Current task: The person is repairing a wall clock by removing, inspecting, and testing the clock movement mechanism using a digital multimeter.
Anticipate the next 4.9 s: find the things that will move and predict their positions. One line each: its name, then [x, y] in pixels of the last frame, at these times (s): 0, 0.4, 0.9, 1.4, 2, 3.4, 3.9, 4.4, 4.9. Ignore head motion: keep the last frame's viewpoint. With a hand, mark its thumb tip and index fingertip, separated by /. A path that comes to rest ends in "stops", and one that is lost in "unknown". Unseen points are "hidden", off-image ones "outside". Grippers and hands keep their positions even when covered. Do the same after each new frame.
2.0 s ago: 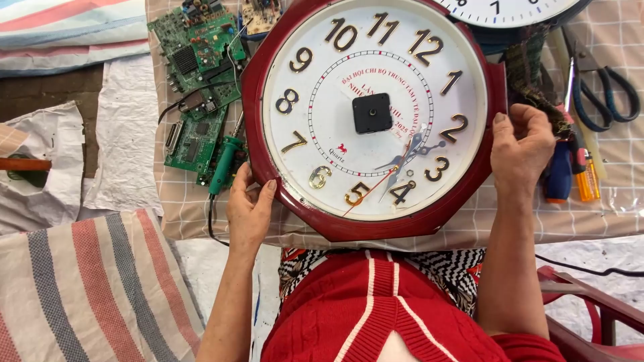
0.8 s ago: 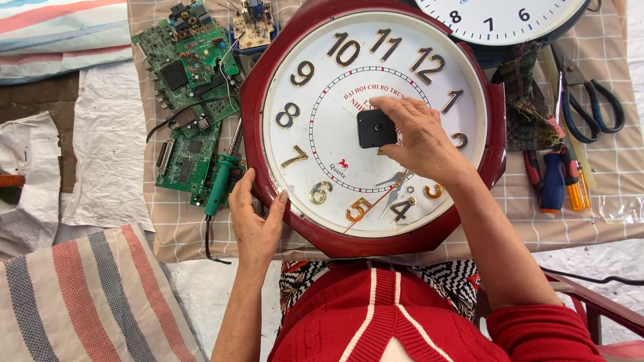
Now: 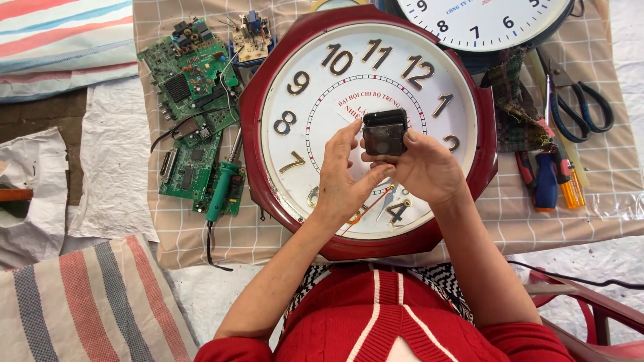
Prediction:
black square clock movement: [384, 134] [392, 149] [387, 139] [378, 138] [374, 141] [365, 138] [369, 136] [361, 136] [365, 140]
left hand: [393, 171]/[358, 122] [386, 182]/[356, 135] [399, 173]/[363, 120] [386, 161]/[364, 122] [372, 149]/[358, 123] [343, 121]/[369, 140] [364, 138]/[349, 116] [354, 129]/[358, 128] [363, 133]/[360, 129]
right hand: [410, 134]/[381, 129] [417, 158]/[387, 137] [410, 145]/[385, 130] [387, 158]/[384, 128] [386, 155]/[380, 132] [380, 160]/[375, 117] [385, 152]/[378, 121] [391, 130]/[375, 133] [381, 138]/[372, 134]

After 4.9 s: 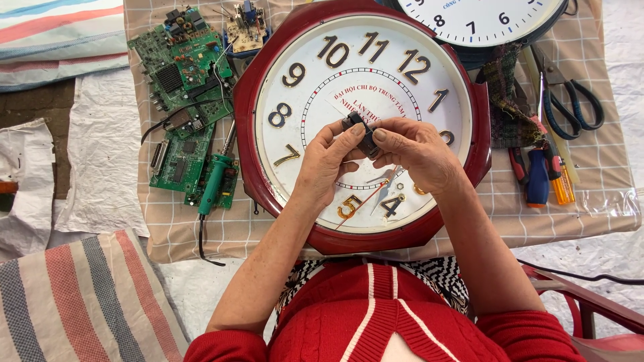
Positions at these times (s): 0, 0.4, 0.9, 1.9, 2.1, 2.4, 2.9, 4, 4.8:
left hand: [360, 126]/[356, 124] [362, 129]/[357, 125] [341, 121]/[356, 116] [334, 117]/[366, 131] [335, 119]/[367, 131] [356, 142]/[362, 124] [363, 145]/[363, 128] [338, 127]/[354, 103] [378, 167]/[370, 123]
right hand: [377, 133]/[368, 128] [376, 136]/[368, 128] [383, 135]/[373, 126] [362, 161]/[369, 119] [362, 159]/[370, 119] [370, 156]/[378, 121] [371, 158]/[377, 122] [362, 163]/[373, 111] [371, 175]/[376, 112]

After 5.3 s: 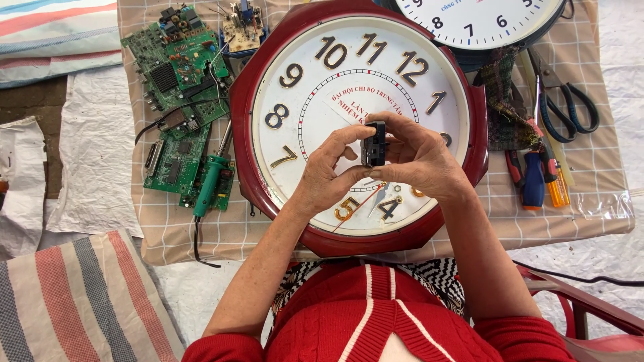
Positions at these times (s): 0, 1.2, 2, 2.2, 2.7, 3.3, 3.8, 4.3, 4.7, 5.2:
black square clock movement: [373, 144] [375, 142] [366, 134] [365, 133] [366, 131] [352, 124] [356, 127] [362, 125] [354, 126] [359, 116]
left hand: [377, 169]/[372, 129] [383, 162]/[360, 118] [369, 158]/[352, 107] [368, 158]/[351, 106] [370, 156]/[349, 106] [330, 120]/[350, 124] [329, 122]/[351, 132] [341, 130]/[362, 119] [326, 115]/[353, 108] [334, 99]/[368, 107]
right hand: [370, 180]/[371, 119] [379, 178]/[380, 116] [383, 147]/[376, 119] [381, 143]/[372, 119] [389, 135]/[376, 121] [383, 138]/[377, 123] [363, 160]/[385, 113] [362, 155]/[385, 111] [369, 146]/[376, 119] [371, 135]/[371, 113]

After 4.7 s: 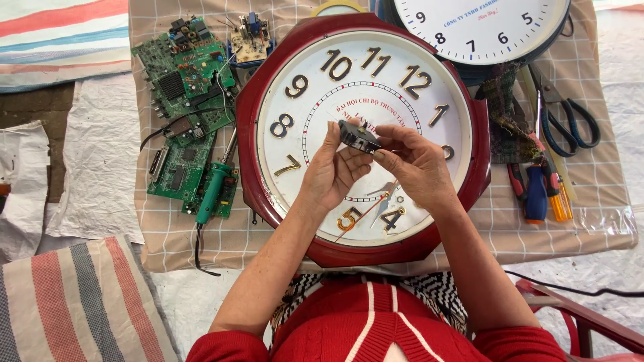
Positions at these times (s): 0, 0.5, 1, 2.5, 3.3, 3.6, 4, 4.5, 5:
left hand: [330, 125]/[357, 119] [339, 110]/[373, 118] [338, 113]/[373, 121] [359, 149]/[357, 121] [365, 149]/[359, 122] [358, 145]/[363, 123] [360, 148]/[367, 125] [367, 148]/[351, 116] [364, 152]/[352, 111]
right hand: [373, 156]/[380, 130] [375, 146]/[375, 125] [376, 159]/[378, 131] [380, 148]/[384, 135] [380, 149]/[385, 137] [377, 150]/[382, 133] [381, 149]/[383, 137] [384, 152]/[384, 133] [386, 142]/[384, 126]

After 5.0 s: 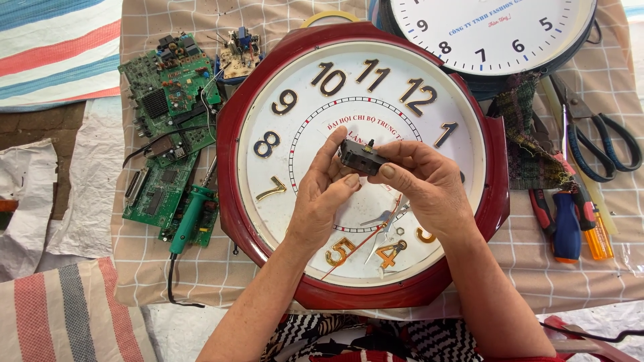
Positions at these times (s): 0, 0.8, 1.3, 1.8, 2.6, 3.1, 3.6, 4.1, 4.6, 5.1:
black square clock movement: [362, 158] [357, 148] [356, 141] [341, 128] [335, 173] [343, 160] [342, 156] [339, 156] [340, 155] [345, 161]
left hand: [353, 178]/[341, 130] [354, 166]/[335, 122] [364, 163]/[334, 116] [354, 149]/[310, 100] [347, 207]/[310, 152] [352, 195]/[321, 139] [343, 191]/[314, 134] [344, 190]/[311, 132] [350, 184]/[321, 136] [361, 186]/[323, 135]
right hand: [380, 167]/[379, 147] [357, 246]/[369, 213] outside outside [377, 148]/[380, 147] [374, 162]/[373, 157] [366, 173]/[375, 161] [363, 172]/[371, 156] [362, 171]/[357, 158] [359, 169]/[347, 158]

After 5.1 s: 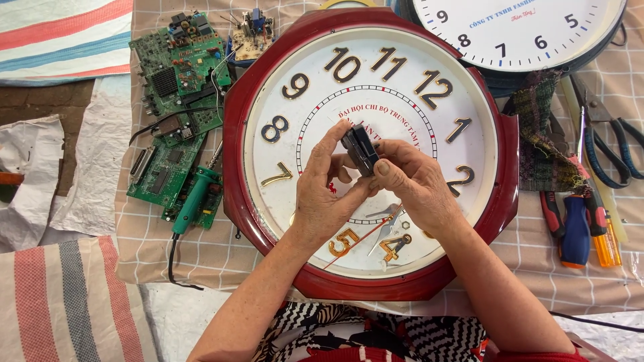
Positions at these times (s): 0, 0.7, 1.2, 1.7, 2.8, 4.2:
black square clock movement: [360, 150] [361, 154] [363, 156] [371, 155] [379, 166] [349, 132]
left hand: [374, 177]/[339, 121] [378, 182]/[345, 127] [378, 184]/[349, 130] [385, 182]/[347, 126] [350, 157]/[359, 136] [347, 167]/[348, 107]
right hand: [375, 159]/[362, 148] [386, 154]/[364, 148] [386, 158]/[364, 152] [399, 147]/[364, 154] [408, 134]/[373, 162] [355, 173]/[357, 103]

